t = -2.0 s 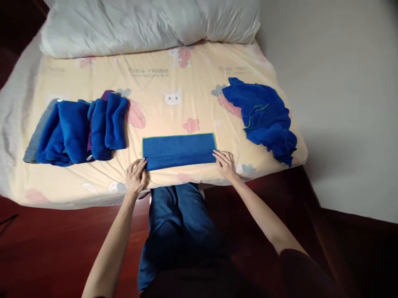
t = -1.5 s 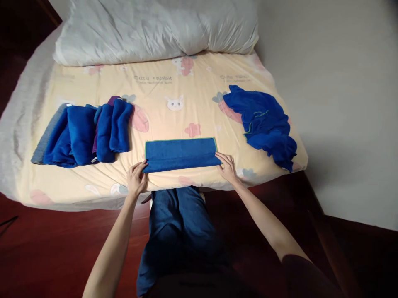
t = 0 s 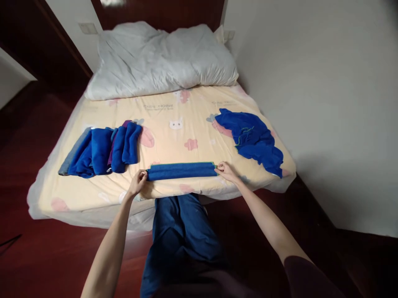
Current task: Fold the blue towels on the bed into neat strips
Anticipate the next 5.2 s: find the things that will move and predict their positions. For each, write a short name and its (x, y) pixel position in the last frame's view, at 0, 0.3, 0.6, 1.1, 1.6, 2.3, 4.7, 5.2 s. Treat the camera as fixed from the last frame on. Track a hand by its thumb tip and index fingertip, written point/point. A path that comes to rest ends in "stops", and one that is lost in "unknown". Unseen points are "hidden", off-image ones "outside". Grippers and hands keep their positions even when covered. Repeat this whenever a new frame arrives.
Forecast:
blue towel with green trim: (182, 171) (183, 172) (182, 172) (182, 175) (182, 170) (185, 169) (107, 144) (111, 147)
left hand: (148, 174)/(147, 174) (148, 177)/(151, 177) (154, 183)/(156, 176) (150, 184)/(158, 178) (150, 174)/(148, 170) (162, 172)/(162, 163) (102, 133)/(99, 132) (109, 137)/(107, 134)

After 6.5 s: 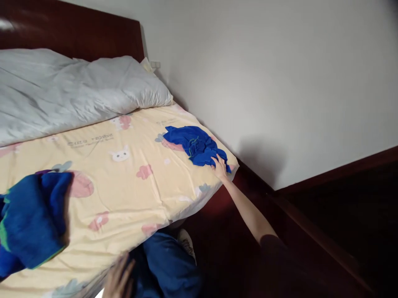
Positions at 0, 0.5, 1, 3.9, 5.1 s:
plain blue towel: (218, 159) (216, 171) (218, 278) hidden outside
left hand: (127, 280)/(136, 259) outside outside unknown
right hand: (213, 166)/(212, 157) (208, 167)/(207, 165) outside/(179, 289) (215, 284)/(212, 287) (247, 209)/(242, 204)

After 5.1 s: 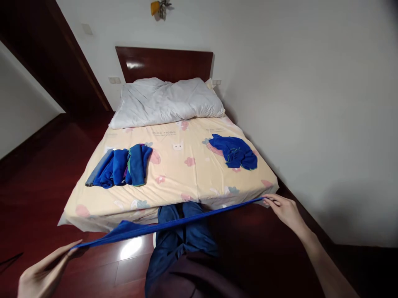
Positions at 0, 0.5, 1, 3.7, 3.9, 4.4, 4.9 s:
plain blue towel: (174, 223) (191, 181) (183, 152) (186, 176) (186, 175) (194, 174) (194, 174)
right hand: (264, 199)/(262, 198) (241, 151)/(243, 152) (237, 151)/(237, 150) (222, 154)/(222, 154) (224, 152)/(224, 153) (189, 166)/(188, 159) (222, 157)/(223, 152)

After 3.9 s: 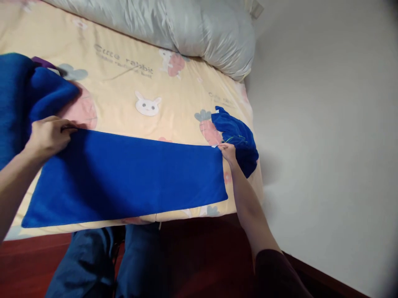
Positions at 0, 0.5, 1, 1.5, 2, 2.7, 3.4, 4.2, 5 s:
plain blue towel: (140, 178) (158, 182) (158, 182) (158, 182) (158, 182) (158, 182) (158, 182) (158, 182) (154, 179)
left hand: (75, 123)/(74, 122) (151, 164)/(154, 148) (96, 147)/(87, 124) (131, 172)/(125, 152) (116, 198)/(113, 178) (48, 214)/(38, 188) (101, 257)/(104, 241) (125, 229)/(127, 229) (165, 148)/(165, 142)
right hand: (220, 145)/(218, 145) (153, 159)/(155, 143) (213, 154)/(217, 145) (194, 167)/(204, 154) (182, 192)/(187, 175) (220, 190)/(225, 180) (157, 262)/(156, 247) (157, 213)/(155, 212) (161, 211)/(157, 208)

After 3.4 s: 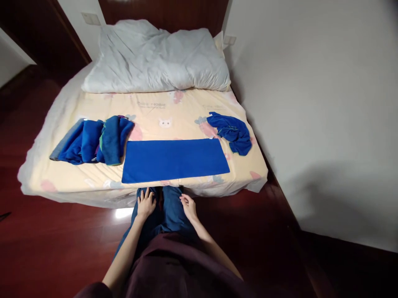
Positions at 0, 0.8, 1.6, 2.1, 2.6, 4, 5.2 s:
plain blue towel: (175, 160) (175, 160) (175, 160) (176, 159) (177, 153) (131, 199) (162, 160)
left hand: (153, 199)/(153, 194) (163, 180)/(164, 183) (179, 142)/(179, 140) (177, 138)/(178, 137) (174, 124)/(175, 124) (51, 177)/(72, 158) (142, 182)/(142, 175)
right hand: (181, 197)/(180, 194) (178, 175)/(178, 177) (181, 177)/(178, 176) (180, 177)/(178, 176) (187, 175)/(183, 179) (210, 160)/(214, 151) (181, 176)/(185, 176)

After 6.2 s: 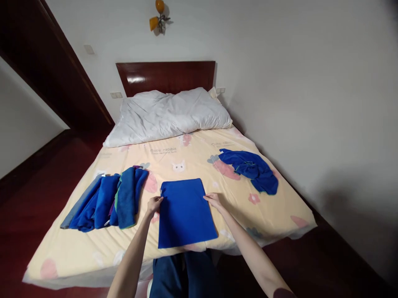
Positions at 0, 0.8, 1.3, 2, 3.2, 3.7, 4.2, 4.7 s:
left hand: (164, 196)/(163, 199) (165, 181)/(163, 180) (177, 190)/(174, 182) (172, 196)/(169, 187) (156, 266)/(159, 244) (159, 243)/(159, 243) (158, 247)/(159, 240) (159, 254)/(163, 250)
right hand: (201, 196)/(205, 198) (202, 178)/(202, 179) (191, 188)/(193, 179) (199, 190)/(201, 182) (219, 246)/(216, 231) (213, 236)/(215, 240) (216, 239)/(216, 239) (218, 245)/(214, 241)

